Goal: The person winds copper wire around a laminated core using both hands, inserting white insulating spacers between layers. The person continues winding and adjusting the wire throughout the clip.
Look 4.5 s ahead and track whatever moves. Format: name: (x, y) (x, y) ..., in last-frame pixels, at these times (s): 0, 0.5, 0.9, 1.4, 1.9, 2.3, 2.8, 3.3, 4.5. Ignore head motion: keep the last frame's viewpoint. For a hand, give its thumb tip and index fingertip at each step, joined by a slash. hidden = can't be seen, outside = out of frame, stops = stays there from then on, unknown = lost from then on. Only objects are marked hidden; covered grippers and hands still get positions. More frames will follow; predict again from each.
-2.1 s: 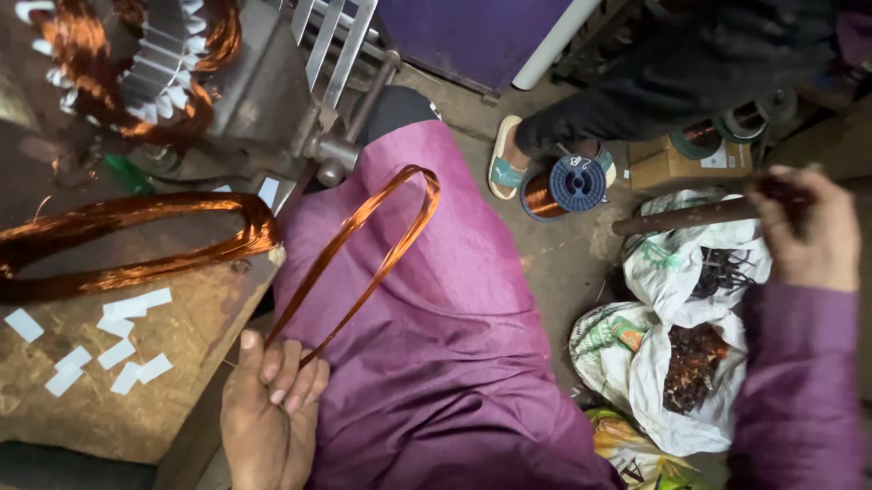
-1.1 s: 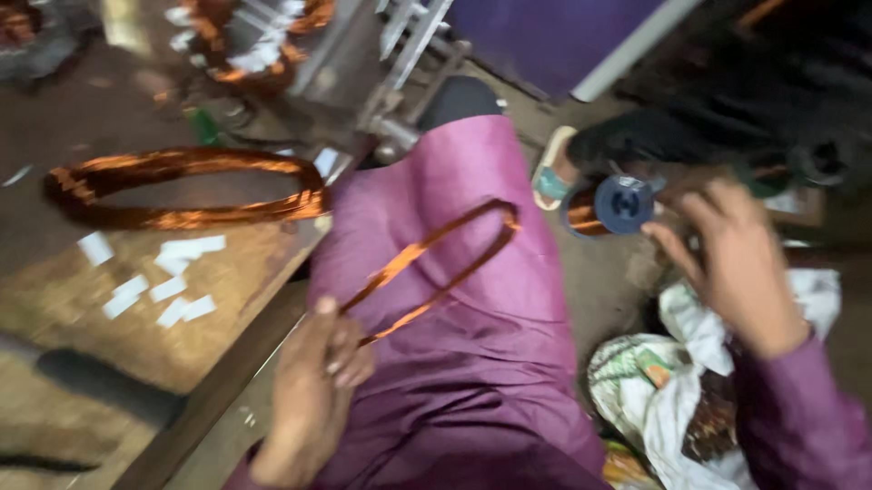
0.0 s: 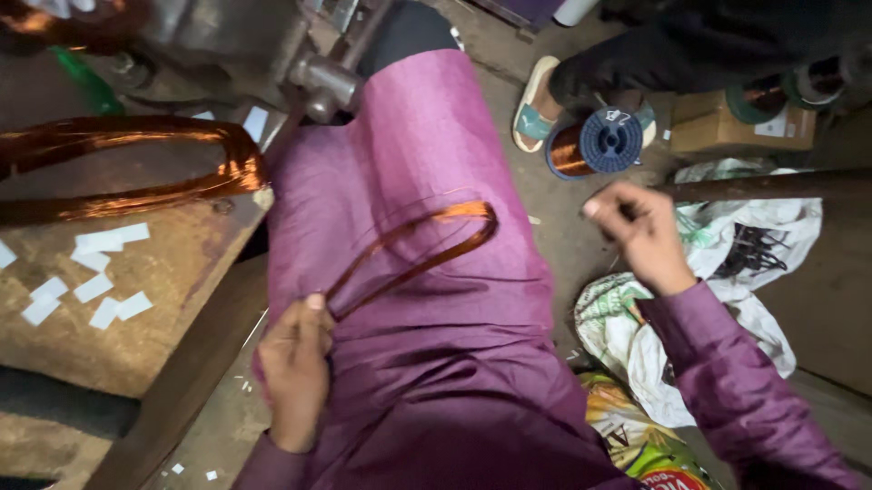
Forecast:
thin copper wire coil: (406, 259) (414, 250) (473, 272) (353, 122) (252, 60) (236, 17) (251, 12) outside outside
white insulating paper spacer: (132, 305) (132, 305) (132, 305) (132, 305) (132, 305) (132, 305) (132, 305) (111, 308) (321, 259)
left hand: (319, 303)/(332, 333) (299, 320)/(329, 346) (338, 321)/(366, 305) outside/(55, 142) outside outside outside outside (262, 291)/(219, 257)
right hand: (589, 210)/(593, 217) (408, 365)/(393, 326) (418, 379)/(360, 385) (330, 142)/(336, 127) outside outside outside (148, 360)/(80, 322) (307, 266)/(297, 246)

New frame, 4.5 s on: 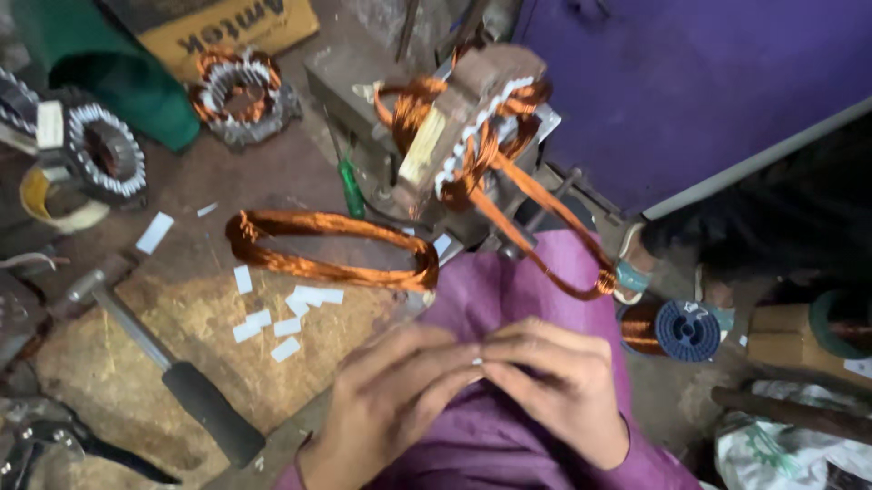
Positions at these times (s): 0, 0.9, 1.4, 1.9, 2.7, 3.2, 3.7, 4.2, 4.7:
thin copper wire coil: (511, 191) (468, 191) (464, 186) (487, 165) (482, 190) (485, 177) stops
white insulating paper spacer: (330, 295) (330, 295) (330, 295) (330, 295) (330, 295) (330, 295) (330, 295) (398, 348) (439, 349)
left hand: (471, 378)/(466, 346) (401, 104)/(405, 69) (396, 100)/(402, 68) (407, 113)/(417, 96) (368, 134)/(401, 90) (419, 198)/(362, 141) (184, 252)/(170, 253) (363, 352)/(358, 345) (408, 348)/(406, 328)
right hand: (486, 367)/(488, 350) (478, 141)/(488, 135) (467, 116)/(484, 109) (505, 172)/(518, 144) (478, 170)/(486, 165) (430, 206)/(453, 180) (328, 369)/(310, 308) (381, 356)/(376, 339) (438, 347)/(437, 332)

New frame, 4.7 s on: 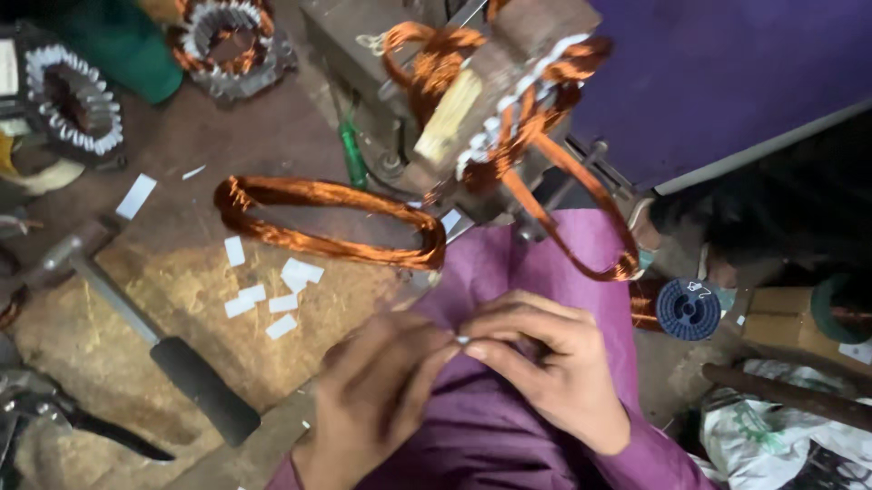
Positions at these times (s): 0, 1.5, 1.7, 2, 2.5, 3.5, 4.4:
thin copper wire coil: (542, 174) (542, 174) (562, 197) (534, 189) (530, 161) (537, 188) (538, 212)
left hand: (442, 352)/(443, 333) (413, 64)/(404, 25) (467, 114)/(503, 2) (447, 117)/(443, 88) (446, 112)/(428, 85) (596, 306)/(557, 243) (535, 406)/(539, 330)
right hand: (474, 349)/(473, 334) (537, 261)/(565, 197) (584, 323)/(610, 269) (581, 289)/(581, 273) (580, 202)/(585, 191) (594, 312)/(581, 296) (685, 242)/(607, 224)

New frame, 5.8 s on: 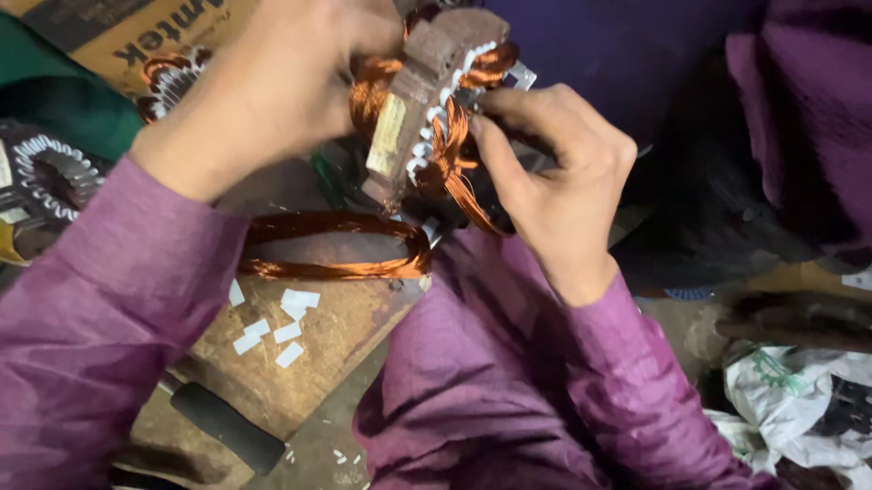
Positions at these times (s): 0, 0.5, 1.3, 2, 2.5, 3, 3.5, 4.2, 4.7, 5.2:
thin copper wire coil: (461, 184) (455, 181) (446, 158) (450, 172) (464, 185) (463, 182) (461, 184) (475, 202) (412, 178) (418, 164)
left hand: (365, 96)/(380, 63) (378, 43)/(384, 28) (383, 132)/(408, 117) (377, 145)/(402, 125) (351, 129)/(403, 94) (346, 134)/(410, 90) (359, 136)/(377, 108) (367, 130)/(395, 110) (412, 169)/(356, 97) unknown
right hand: (489, 125)/(498, 112) (463, 111)/(524, 98) (464, 175)/(470, 149) (443, 189)/(449, 174) (453, 179)/(457, 164) (447, 170)/(450, 163) (512, 249)/(495, 224) (493, 182)/(488, 152) (489, 237)/(486, 219) (462, 203)/(454, 188)

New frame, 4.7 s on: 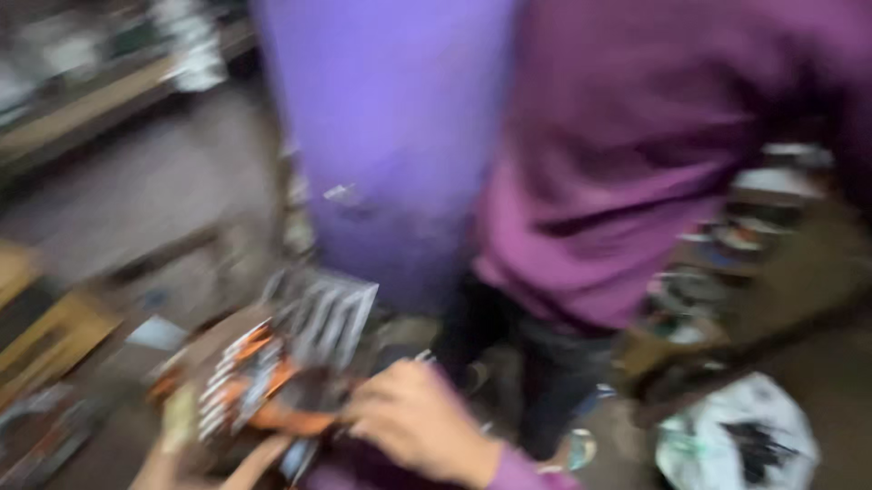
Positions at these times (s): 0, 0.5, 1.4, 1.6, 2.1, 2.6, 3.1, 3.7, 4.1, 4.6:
thin copper wire coil: (293, 408) (332, 384) (337, 398) (326, 426) (337, 404) (320, 412) (321, 377) (314, 373) (306, 369) (310, 375)
right hand: (365, 434)/(361, 420) (376, 404)/(365, 394) (407, 417)/(368, 408) (411, 421)/(377, 415) (428, 447)/(401, 382) (389, 435)/(363, 427) (352, 356)/(357, 354) (341, 369)/(376, 360) (326, 357)/(336, 347) (337, 351)/(343, 344)

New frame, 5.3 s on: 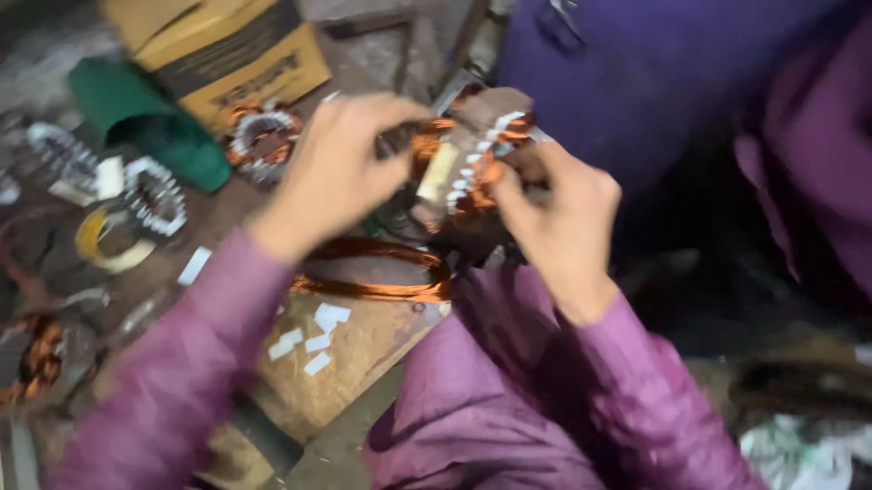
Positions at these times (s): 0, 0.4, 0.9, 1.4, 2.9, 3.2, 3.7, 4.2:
thin copper wire coil: (484, 177) (454, 172) (454, 172) (454, 172) (479, 157) (484, 170) (493, 171) (487, 152)
white insulating paper spacer: (317, 343) (317, 343) (397, 364) (465, 363) hidden hidden hidden hidden
left hand: (412, 159)/(420, 125) (264, 429)/(246, 413) (379, 395)/(364, 371) (442, 384)/(433, 354) (444, 109)/(450, 65) (382, 159)/(419, 140) (460, 167)/(479, 136) (441, 150)/(446, 118)
right hand: (502, 165)/(520, 147) (360, 403)/(346, 359) (387, 370)/(385, 360) (463, 370)/(459, 353) (503, 128)/(526, 156) (514, 243)/(516, 250) (491, 178)/(498, 175) (525, 168)/(540, 155)

